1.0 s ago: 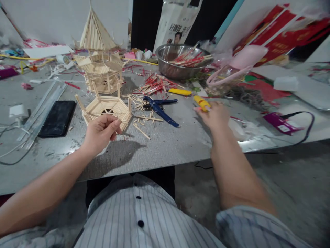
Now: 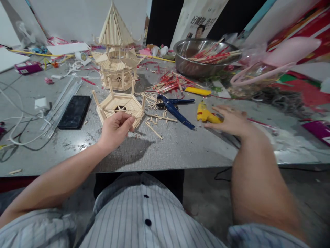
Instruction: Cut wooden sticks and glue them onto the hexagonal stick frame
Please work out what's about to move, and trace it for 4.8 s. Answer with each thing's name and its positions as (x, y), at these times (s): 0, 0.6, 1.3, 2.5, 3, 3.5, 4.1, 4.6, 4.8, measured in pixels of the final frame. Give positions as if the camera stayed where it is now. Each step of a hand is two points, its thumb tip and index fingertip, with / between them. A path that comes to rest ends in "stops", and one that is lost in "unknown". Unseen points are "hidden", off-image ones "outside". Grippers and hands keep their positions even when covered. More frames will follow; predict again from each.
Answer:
left hand: (137, 118)/(131, 124) (132, 113)/(128, 118) (143, 122)/(137, 126) (139, 123)/(133, 126) (133, 116)/(126, 120) (130, 117)/(128, 117) (131, 120)/(131, 118) stops
right hand: (204, 124)/(210, 110) (137, 124)/(136, 125) (141, 121)/(141, 122) (145, 117)/(151, 120) (149, 114)/(153, 114) (147, 113)/(150, 116) (138, 123)/(142, 124) stops

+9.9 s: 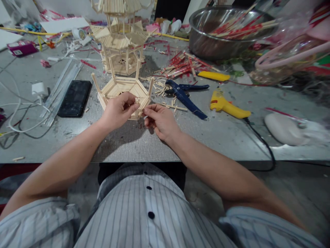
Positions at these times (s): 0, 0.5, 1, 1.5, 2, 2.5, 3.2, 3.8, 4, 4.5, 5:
right hand: (141, 108)/(146, 110) (140, 108)/(145, 111) (140, 108)/(146, 111) (140, 109)/(146, 112) (138, 106)/(145, 112) (138, 107)/(145, 112) (138, 115)/(143, 110) (139, 112)/(142, 112) stops

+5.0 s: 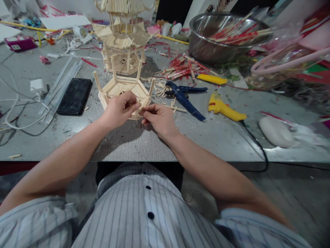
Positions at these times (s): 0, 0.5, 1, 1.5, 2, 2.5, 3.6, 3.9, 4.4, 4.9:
left hand: (136, 106)/(132, 107) (136, 106)/(132, 108) (136, 106)/(132, 107) (137, 106)/(132, 107) (137, 106)/(135, 105) (137, 106)/(134, 108) (138, 105)/(136, 103) (130, 95)/(129, 86) (148, 127)/(142, 129) (129, 103)/(131, 94)
right hand: (138, 111)/(142, 112) (138, 110)/(142, 111) (139, 111)/(142, 111) (138, 111)/(142, 111) (141, 115)/(142, 113) (141, 114)/(140, 113) (140, 115)/(142, 111) (156, 99)/(158, 100) (161, 107)/(159, 108) (148, 114)/(147, 115)

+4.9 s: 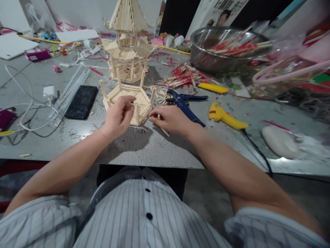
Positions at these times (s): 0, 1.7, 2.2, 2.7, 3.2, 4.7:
small wooden stick piece: hidden (156, 113) (164, 110) (155, 113) (146, 121) (146, 120)
right hand: (150, 120)/(149, 121) (155, 117)/(154, 118) (168, 110)/(164, 111) (157, 114)/(152, 114) (146, 122)/(145, 123) (147, 119)/(149, 118)

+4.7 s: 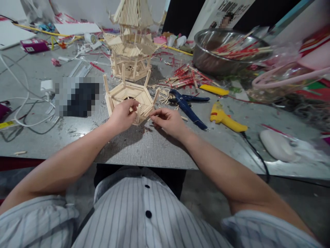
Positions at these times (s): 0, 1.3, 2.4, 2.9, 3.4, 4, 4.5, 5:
small wooden stick piece: (148, 118) (146, 120) (144, 121) (143, 121) (144, 121) (145, 117) (148, 118) (155, 123)
left hand: (131, 114)/(139, 108) (137, 122)/(138, 120) (137, 122)/(138, 118) (137, 122)/(139, 118) (137, 123)/(138, 119) (137, 123)/(139, 119) (137, 122)/(138, 119) (140, 120)/(139, 119)
right hand: (149, 118)/(151, 117) (143, 120)/(149, 108) (142, 122)/(147, 103) (142, 123)/(145, 103) (143, 123)/(146, 104) (146, 122)/(144, 113) (148, 117)/(148, 117) (152, 120)/(150, 114)

